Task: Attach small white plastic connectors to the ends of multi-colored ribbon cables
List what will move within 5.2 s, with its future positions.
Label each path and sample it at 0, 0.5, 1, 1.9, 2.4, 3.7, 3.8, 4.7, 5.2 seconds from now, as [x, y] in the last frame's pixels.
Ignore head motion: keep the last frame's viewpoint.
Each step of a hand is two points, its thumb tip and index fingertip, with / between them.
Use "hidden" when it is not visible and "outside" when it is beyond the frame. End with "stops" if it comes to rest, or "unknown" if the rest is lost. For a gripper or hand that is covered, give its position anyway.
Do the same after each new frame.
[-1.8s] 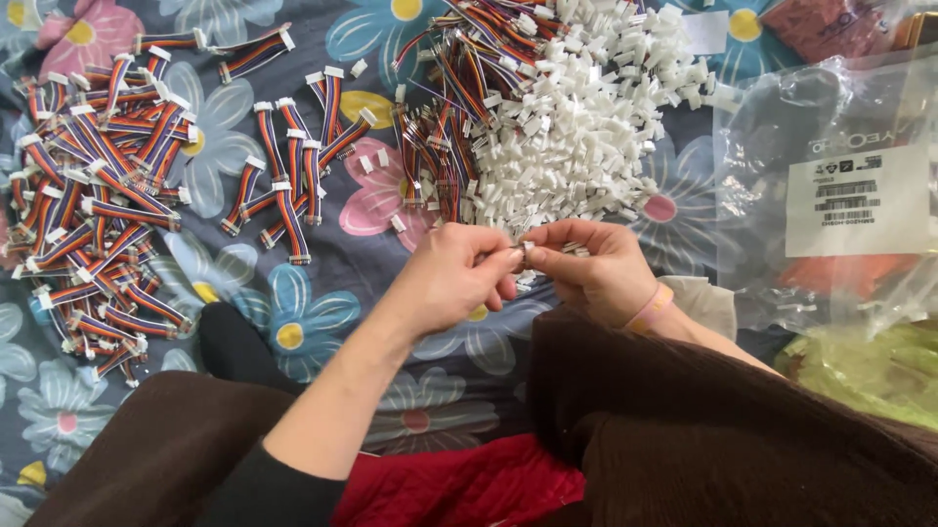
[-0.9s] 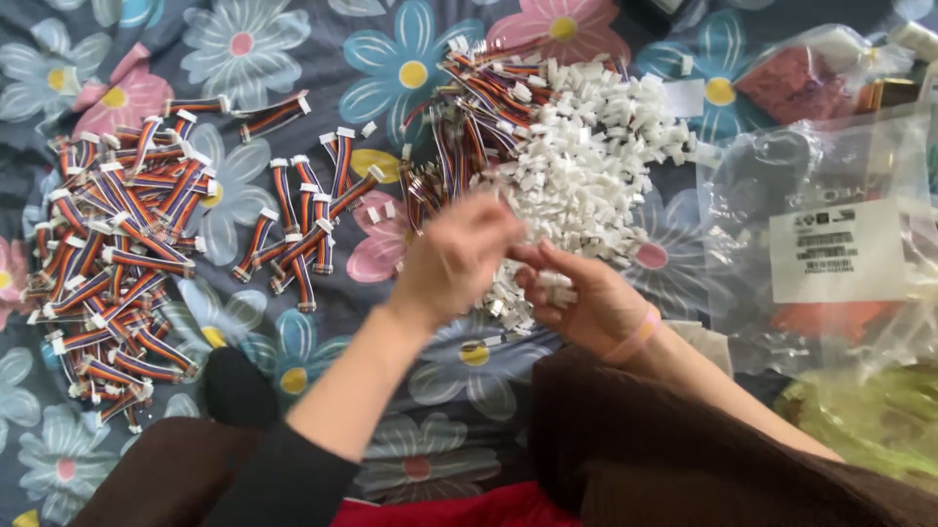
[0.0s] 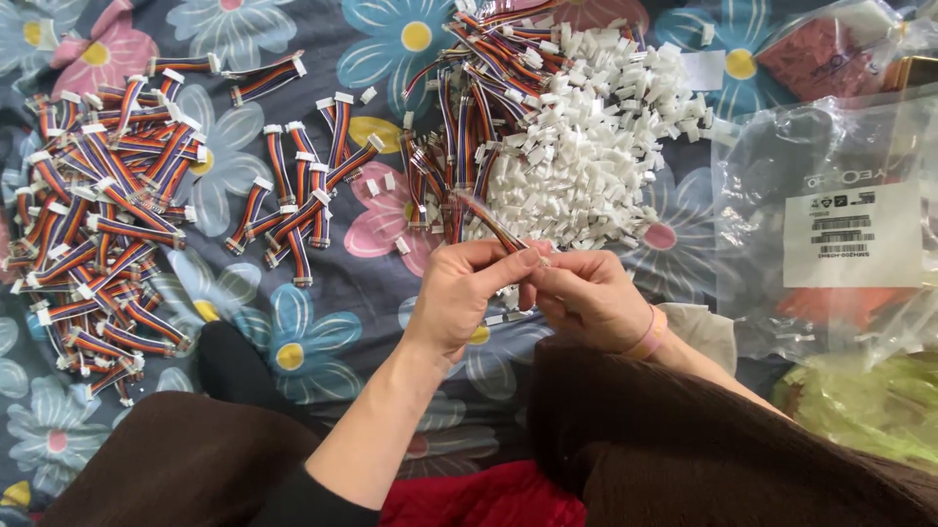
multi-colored ribbon cable: [495, 225] [506, 238] [504, 248] [524, 323] [509, 322] [537, 285] [535, 278] [519, 275] [523, 287]
left hand: [544, 247]/[543, 277] [516, 215]/[530, 224] [502, 214]/[521, 210] [561, 302]/[565, 305] [552, 273]/[553, 292] [546, 270]/[551, 289] [541, 264]/[548, 272] [537, 267]/[539, 275] [541, 274]/[547, 290]
right hand: [531, 272]/[535, 294] [530, 276]/[524, 292] [524, 284]/[528, 305] [527, 264]/[525, 278] [529, 247]/[518, 256] [565, 226]/[536, 236] [575, 237]/[545, 223] [547, 263]/[536, 251] [554, 250]/[543, 253]

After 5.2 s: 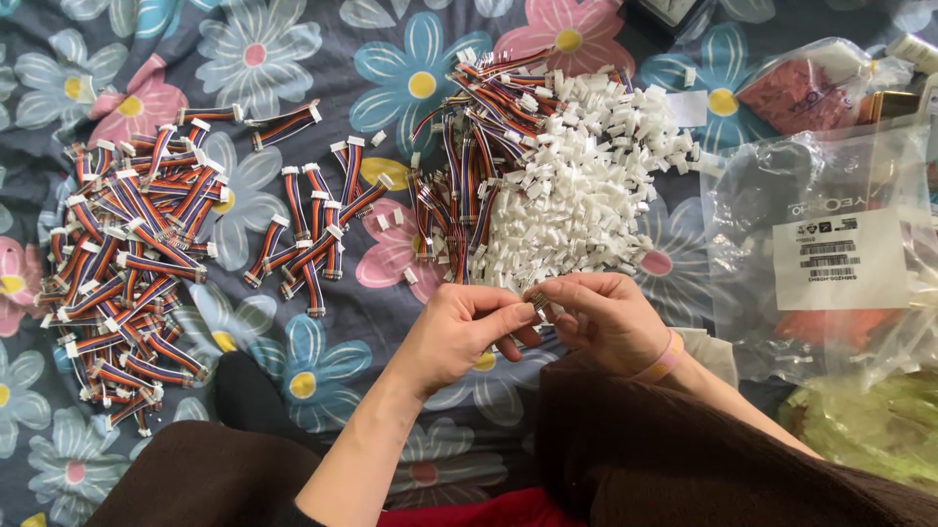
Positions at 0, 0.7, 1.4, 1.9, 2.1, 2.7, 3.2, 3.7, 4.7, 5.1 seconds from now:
multi-colored ribbon cable: [517, 322] [515, 316] [512, 328] [479, 341] [475, 342] [484, 338] [488, 339] [488, 334] [492, 333] [496, 322]
handful of white plastic connectors: [557, 312] [566, 318] [574, 324] [572, 317] [571, 315] [569, 308] [566, 310] [563, 310] [558, 312] [564, 305]
left hand: [533, 310]/[540, 326] [529, 311]/[534, 315] [533, 331]/[542, 332] [515, 335]/[522, 338] [515, 333]/[520, 337] [506, 337]/[509, 342] [507, 341]/[509, 349] [505, 330]/[509, 343] [502, 330]/[500, 355] [503, 314]/[506, 336]
right hand: [546, 286]/[537, 289] [544, 285]/[535, 291] [545, 304]/[543, 294] [542, 318]/[530, 302] [543, 320]/[531, 304] [537, 324]/[530, 307] [530, 328]/[528, 314] [530, 325]/[532, 315] [512, 328]/[513, 313] [527, 313]/[529, 304]

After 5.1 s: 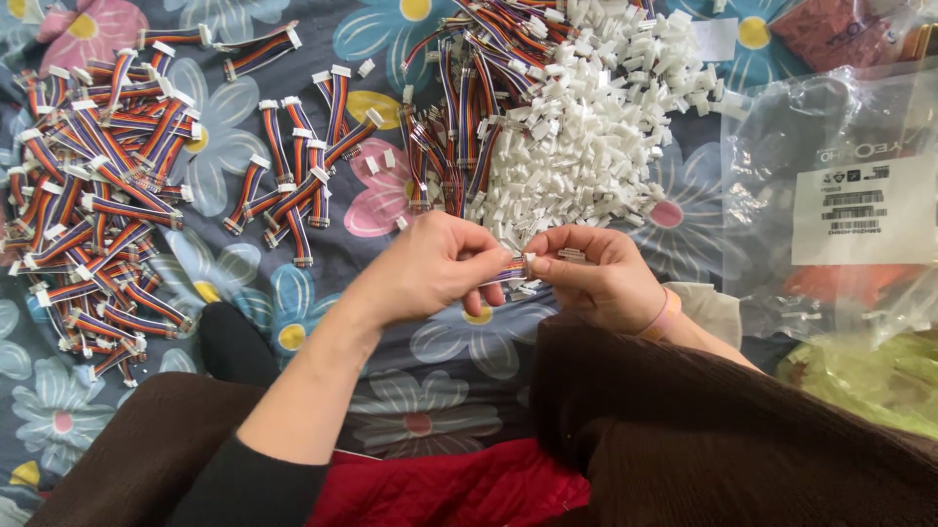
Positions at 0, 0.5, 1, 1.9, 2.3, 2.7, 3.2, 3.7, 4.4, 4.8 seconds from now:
multi-colored ribbon cable: [498, 274] [498, 275] [507, 268] [515, 266] [512, 254] [514, 257] [518, 254] [284, 210] stops
multi-colored ribbon cable: hidden hidden hidden hidden hidden hidden hidden [465, 181] [494, 221] [487, 240]
left hand: [508, 264]/[510, 288] [507, 272]/[505, 300] [516, 271]/[515, 295] [521, 266]/[510, 281] [530, 261]/[525, 250] [517, 267]/[506, 266] [523, 268]/[512, 266] [483, 193]/[451, 211] [547, 246]/[543, 266] [481, 199]/[503, 195]
right hand: [531, 265]/[534, 254] [526, 270]/[529, 259] [536, 265]/[538, 255] [537, 268]/[542, 257] [544, 258]/[546, 248] [543, 262]/[545, 255] [537, 263]/[538, 256] [548, 226]/[532, 241] [516, 263]/[519, 270] [526, 268]/[520, 265]

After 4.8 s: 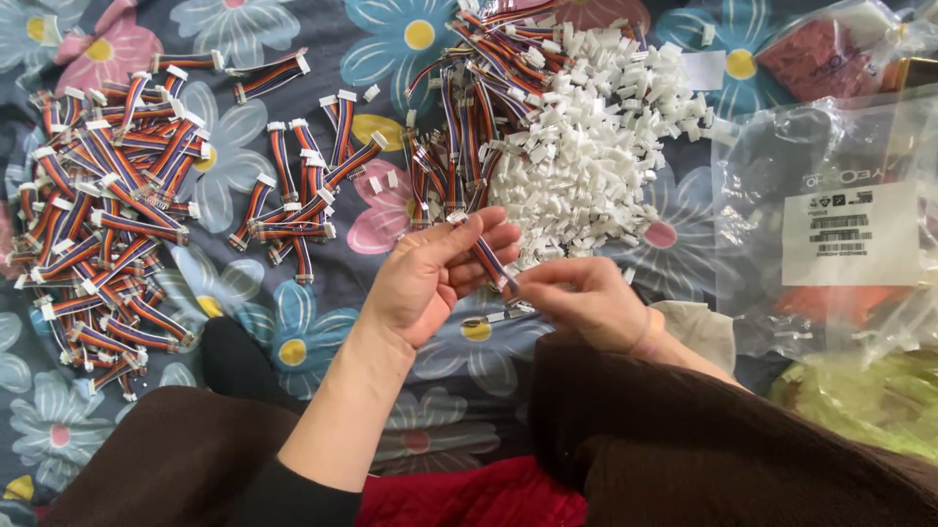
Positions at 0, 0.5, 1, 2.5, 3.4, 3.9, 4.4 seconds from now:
multi-colored ribbon cable: [488, 261] [521, 343] [535, 277] [509, 242] stops
smartphone with pink back: hidden hidden outside outside outside outside [904, 141]
black charging cable: hidden hidden hidden hidden [850, 329] [808, 311] [855, 363]
left hand: [483, 222]/[504, 217] [553, 307]/[558, 310] [547, 268]/[549, 281] [646, 249]/[657, 251] [505, 58]/outside [565, 28]/[583, 48] [835, 282]/[794, 277]
right hand: [526, 288]/[520, 285] [526, 280]/[524, 282] [568, 232]/[555, 245] outside/[932, 283] outside [913, 163]/outside [933, 123]/[880, 127]

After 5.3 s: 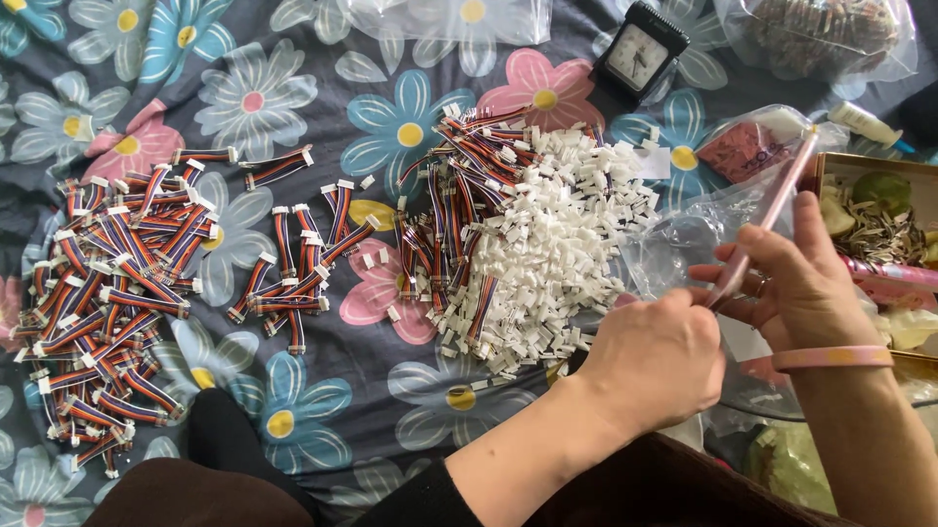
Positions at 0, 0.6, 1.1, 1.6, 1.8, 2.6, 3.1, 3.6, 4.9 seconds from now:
multi-colored ribbon cable: [481, 310] [481, 310] [481, 310] [481, 310] [481, 310] [476, 306] [482, 297] [486, 359] [498, 361]
smartphone with pink back: [767, 217] [845, 200] [868, 202] [901, 205] [894, 217] hidden hidden hidden hidden
black charging cable: [769, 416] [766, 421] [715, 383] [681, 357] [637, 342] stops
handful of white plastic connectors: hidden hidden hidden hidden hidden [600, 266] [579, 297] [557, 331] [561, 360]
left hand: [705, 346]/[691, 339] [738, 348]/[674, 336] [674, 341]/[653, 307] [549, 293]/[541, 278] [447, 298]/[445, 294] [482, 334]/[477, 336] [507, 318]/[514, 323] [499, 323]/[512, 325] [512, 363]/[520, 363]
right hand: [745, 230]/[776, 186] [816, 231]/[872, 199] unknown

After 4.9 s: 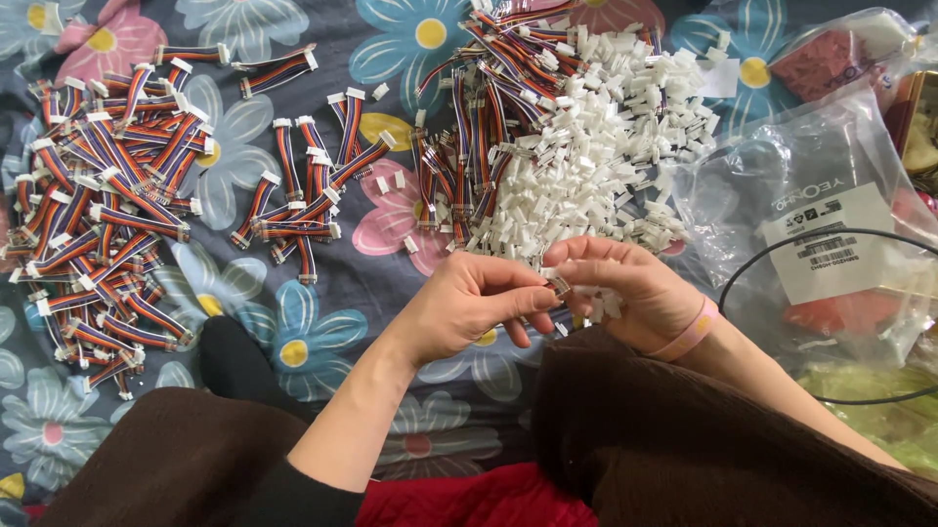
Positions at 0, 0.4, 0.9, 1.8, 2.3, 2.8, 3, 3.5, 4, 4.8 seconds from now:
multi-colored ribbon cable: [531, 299] [512, 310] [498, 317] [498, 311] [509, 306] [514, 291] [511, 300] [522, 293] [278, 239] [278, 239]
handful of white plastic connectors: [601, 300] [603, 283] [602, 282] [592, 280] [591, 288] [589, 279] [589, 289] [592, 283] [580, 307] [591, 303]
left hand: [552, 301]/[559, 301] [548, 313]/[550, 318] [544, 308]/[542, 319] [531, 307]/[530, 313] [534, 302]/[540, 311] [527, 291]/[537, 315] [527, 300]/[527, 319] [530, 293]/[535, 318] [444, 219]/[440, 212] [556, 249]/[564, 259]
right hand: [565, 275]/[552, 263] [567, 300]/[555, 280] [566, 299]/[554, 279] [556, 297]/[553, 281] [549, 300]/[546, 284] [546, 284]/[548, 268] [541, 292]/[543, 275] [548, 291]/[549, 274] [546, 264]/[533, 273] [547, 265]/[553, 272]

